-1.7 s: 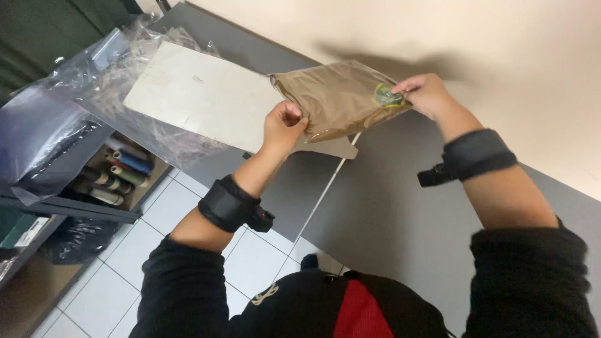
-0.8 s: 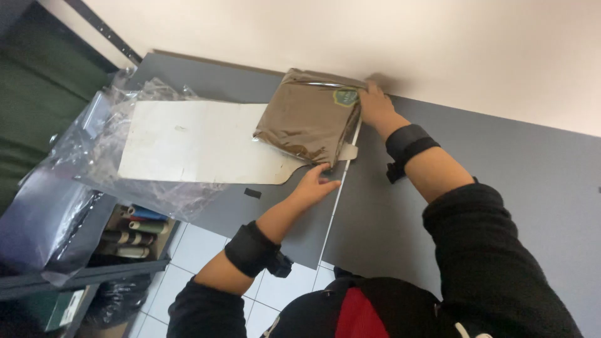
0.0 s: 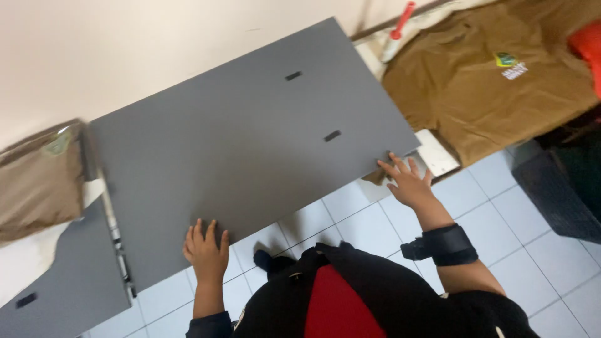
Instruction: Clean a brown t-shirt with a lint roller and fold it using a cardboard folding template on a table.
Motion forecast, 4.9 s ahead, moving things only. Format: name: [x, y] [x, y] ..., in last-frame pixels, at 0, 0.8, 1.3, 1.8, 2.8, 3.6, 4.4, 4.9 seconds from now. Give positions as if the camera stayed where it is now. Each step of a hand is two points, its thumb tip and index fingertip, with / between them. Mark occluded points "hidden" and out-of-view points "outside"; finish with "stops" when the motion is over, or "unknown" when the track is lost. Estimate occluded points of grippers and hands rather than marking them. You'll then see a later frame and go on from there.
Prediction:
brown printed t-shirt: [488, 84] [488, 84] [507, 85] [517, 82] [427, 185] [263, 239] [305, 129] [294, 130]
left hand: [227, 233]/[214, 223] [279, 222]/[249, 213] [283, 236]/[254, 222] [282, 229]/[253, 219] [445, 213]/[439, 174] [126, 276]/[125, 270] [137, 70]/[149, 93] [204, 111]/[161, 84]
right hand: [385, 187]/[379, 164] [437, 123]/[440, 109] [442, 50]/[440, 36] [487, 52]/[490, 42] [488, 180]/[485, 170] [392, 198]/[384, 196] unknown

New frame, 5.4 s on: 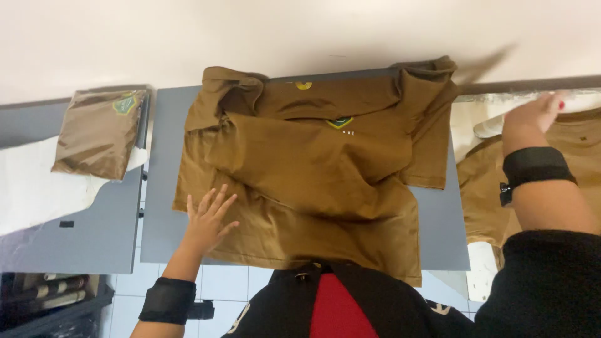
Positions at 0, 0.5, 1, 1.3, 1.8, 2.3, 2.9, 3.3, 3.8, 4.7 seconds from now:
brown printed t-shirt: [310, 174] [318, 165] [297, 167] [300, 179] [289, 175] [299, 171] [294, 165] [295, 165] [292, 179] [289, 184]
lint roller with red handle: [502, 123] [434, 202] [366, 202] [257, 238] [317, 211] [443, 196] [414, 177] [330, 181] [265, 236] [378, 217]
left hand: [237, 223]/[233, 195] [225, 237]/[217, 207] [219, 237]/[219, 214] [223, 233]/[222, 209] [221, 230]/[218, 207] [221, 222]/[218, 202] [220, 224]/[218, 212] [217, 225]/[216, 210] [208, 226]/[209, 210] [206, 232]/[204, 228]
right hand: [520, 134]/[531, 118] [445, 231]/[448, 219] [379, 216]/[394, 209] [281, 253]/[294, 251] [333, 228]/[348, 233] [440, 209]/[451, 219] [418, 201]/[431, 200] [347, 203]/[364, 200] [285, 246]/[306, 246] [390, 234]/[404, 236]

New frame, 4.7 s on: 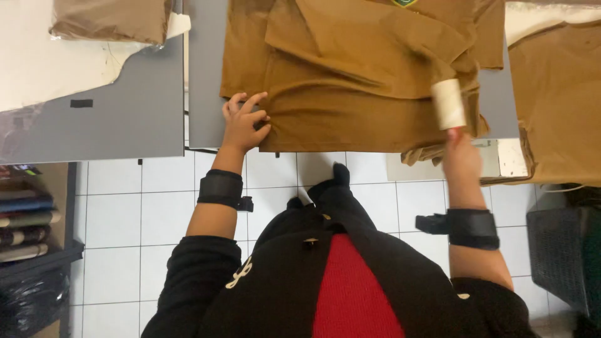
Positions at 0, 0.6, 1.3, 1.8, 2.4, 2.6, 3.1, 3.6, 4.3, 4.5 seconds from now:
brown printed t-shirt: [366, 68] [364, 60] [360, 63] [360, 59] [358, 68] [359, 67] [361, 61] [362, 58] [375, 51] [368, 59]
lint roller with red handle: [450, 109] [474, 104] [523, 137] [322, 122] [480, 99] [431, 96] [415, 87] [395, 87] [535, 62] [495, 38]
left hand: [265, 124]/[264, 119] [271, 131]/[256, 132] [270, 131]/[266, 113] [270, 130]/[260, 92] [267, 131]/[255, 95] [268, 131]/[256, 94] [266, 131]/[254, 96] [265, 127]/[257, 98] [271, 110]/[261, 115] [287, 146]/[273, 148]
right hand: [451, 132]/[460, 138] [470, 123]/[478, 135] [485, 158]/[496, 159] [338, 146]/[348, 142] [465, 121]/[482, 124] [426, 124]/[440, 125] [412, 115]/[425, 117] [400, 115]/[413, 118] [524, 84]/[539, 91] [491, 63]/[505, 67]

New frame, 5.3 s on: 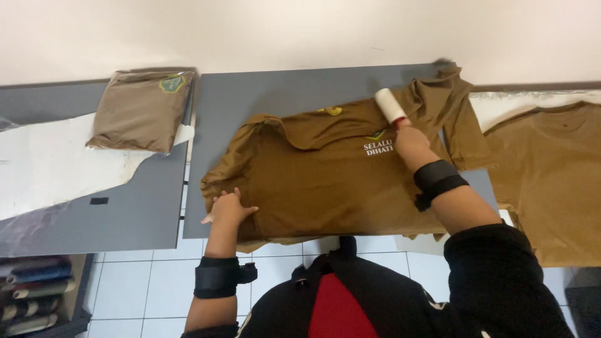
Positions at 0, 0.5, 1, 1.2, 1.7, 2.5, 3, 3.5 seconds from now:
brown printed t-shirt: [338, 174] [356, 177] [354, 183] [354, 179] [386, 157] [389, 152] [398, 168] [407, 183]
lint roller with red handle: [392, 109] [535, 115] [547, 95] [549, 94] [534, 98] stops
left hand: [258, 212]/[236, 188] [258, 212]/[240, 200] [258, 222]/[239, 204] [257, 218]/[237, 195] [256, 206]/[236, 195] [273, 73]/[270, 64] unknown
right hand: [401, 130]/[405, 132] [543, 129]/[551, 126] [558, 89]/[581, 81] [568, 77]/[590, 69] [486, 86]/[486, 66] [570, 117]/[560, 102] unknown

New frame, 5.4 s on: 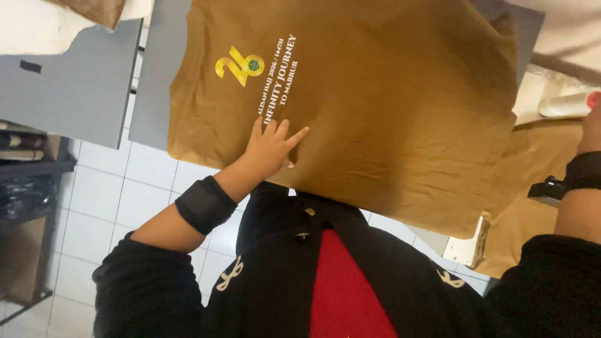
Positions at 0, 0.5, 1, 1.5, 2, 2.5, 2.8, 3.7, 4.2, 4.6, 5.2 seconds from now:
brown printed t-shirt: [357, 103] [357, 103] [357, 103] [314, 154] [293, 150] [299, 134] [293, 131] [285, 134] [299, 139] [303, 123] [338, 103]
lint roller with red handle: hidden hidden hidden [338, 150] [397, 148] [396, 149] [302, 144] [453, 184] [390, 158] [508, 193] [456, 151]
left hand: [291, 168]/[305, 130] [293, 165]/[311, 137] [256, 171]/[260, 137] [220, 156]/[213, 122] [220, 157]/[208, 121] [219, 153]/[209, 117] [216, 153]/[204, 117] [215, 153]/[204, 118] [213, 147]/[202, 112] [213, 145]/[202, 110] [220, 142]/[212, 105]

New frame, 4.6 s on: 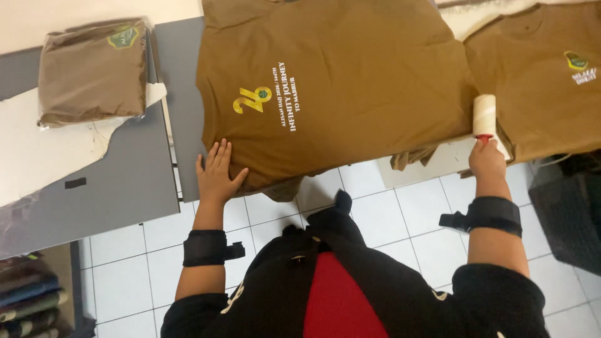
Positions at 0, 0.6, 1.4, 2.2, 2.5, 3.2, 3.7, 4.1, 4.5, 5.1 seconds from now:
brown printed t-shirt: [338, 89] [349, 80] [343, 90] [357, 89] [356, 97] [366, 98] [365, 91] [367, 88] [368, 89] [363, 88]
lint roller with red handle: [485, 120] [434, 100] [436, 47] [410, 126] [414, 124] [531, 127] [397, 145] [455, 113] [431, 120] [339, 154]
left hand: [246, 169]/[227, 143] [251, 164]/[234, 136] [254, 159]/[235, 127] [253, 146]/[239, 113] [257, 175]/[245, 146] [269, 176]/[258, 147] [271, 176]/[259, 148] [271, 177]/[260, 150] [274, 171]/[263, 145] [271, 175]/[256, 141]
right hand: [478, 139]/[486, 146] [450, 118]/[449, 111] [441, 77]/[444, 80] [410, 153]/[423, 151] [411, 152]/[426, 149] [518, 145]/[529, 153] [422, 165]/[426, 151] [454, 141]/[462, 130] [430, 150]/[439, 138] [360, 174]/[358, 159]

